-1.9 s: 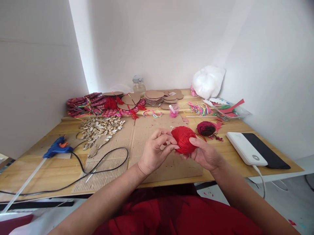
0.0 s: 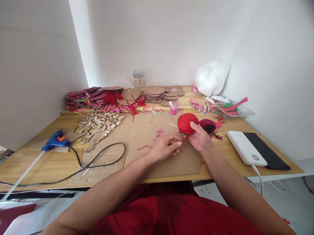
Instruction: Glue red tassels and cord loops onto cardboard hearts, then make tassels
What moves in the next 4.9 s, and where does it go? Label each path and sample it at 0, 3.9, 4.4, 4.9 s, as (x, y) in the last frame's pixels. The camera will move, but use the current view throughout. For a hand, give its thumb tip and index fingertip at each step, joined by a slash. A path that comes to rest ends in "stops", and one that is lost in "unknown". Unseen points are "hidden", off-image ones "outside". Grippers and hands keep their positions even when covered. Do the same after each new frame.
red yarn ball: (188, 123) (196, 114) stops
dark magenta yarn ball: (208, 126) (205, 126) (214, 111) hidden
right hand: (189, 122)/(186, 120) (202, 132)/(204, 122) (208, 115)/(218, 106) (192, 121)/(194, 112)

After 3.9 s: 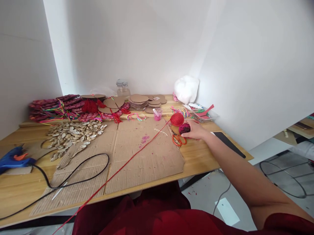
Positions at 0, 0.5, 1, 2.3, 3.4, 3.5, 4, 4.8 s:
red yarn ball: (177, 119) (177, 119) (177, 121) (169, 121) (171, 125) stops
dark magenta yarn ball: (184, 129) (191, 116) hidden hidden (185, 126) stops
right hand: (183, 135)/(184, 126) (187, 120)/(194, 112) (174, 125)/(175, 118) (163, 128)/(162, 119) (139, 176)/(142, 171) (129, 197)/(128, 163) (124, 190)/(129, 194) (132, 170)/(138, 173)

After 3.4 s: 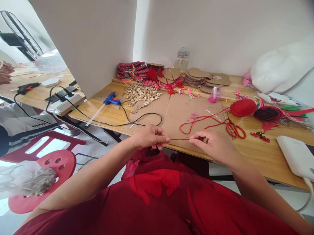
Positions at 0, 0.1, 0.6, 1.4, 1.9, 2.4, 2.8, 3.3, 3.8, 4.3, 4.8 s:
left hand: (173, 140)/(167, 143) (175, 142)/(171, 145) (177, 142)/(171, 147) (164, 138)/(164, 136) (182, 142)/(182, 152) (170, 127)/(171, 128) (160, 122)/(160, 118) (159, 123)/(157, 124) (180, 138)/(182, 135) (183, 140)/(185, 131) (185, 142)/(183, 135)
right hand: (189, 140)/(190, 139) (182, 149)/(183, 126) (177, 143)/(179, 148) (192, 131)/(193, 137) (187, 135)/(188, 141) (181, 141)/(183, 148) (182, 143)/(183, 149) (185, 140)/(187, 145) (192, 131)/(191, 135) (184, 137)/(183, 141) (184, 138)/(184, 143)

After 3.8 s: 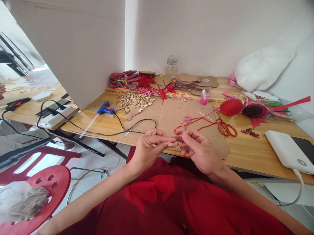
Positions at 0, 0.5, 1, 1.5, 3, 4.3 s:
left hand: (172, 142)/(174, 140) (175, 144)/(176, 135) (177, 146)/(175, 139) (176, 151)/(173, 147) (156, 131)/(162, 136) (166, 139)/(167, 145)
right hand: (183, 135)/(183, 138) (176, 141)/(176, 145) (175, 142)/(177, 148) (174, 148)/(176, 152) (174, 143)/(175, 148) (174, 144)/(177, 150)

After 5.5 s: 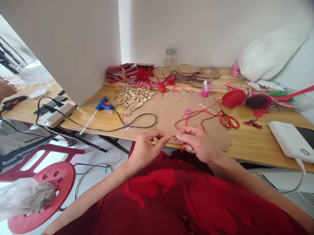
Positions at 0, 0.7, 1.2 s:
left hand: (169, 137)/(169, 141) (172, 140)/(173, 133) (171, 141)/(170, 143)
right hand: (176, 135)/(181, 140) (173, 136)/(179, 142) (171, 141)/(176, 146)

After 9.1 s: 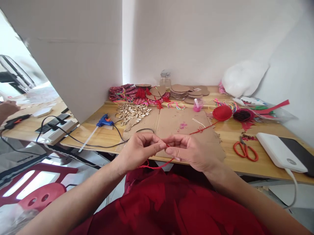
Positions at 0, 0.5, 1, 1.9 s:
left hand: (167, 144)/(163, 151) (162, 139)/(162, 148) (165, 143)/(168, 144) (172, 151)/(171, 146)
right hand: (163, 150)/(159, 142) (170, 145)/(171, 149) (170, 147)/(173, 151) (170, 148)/(172, 152)

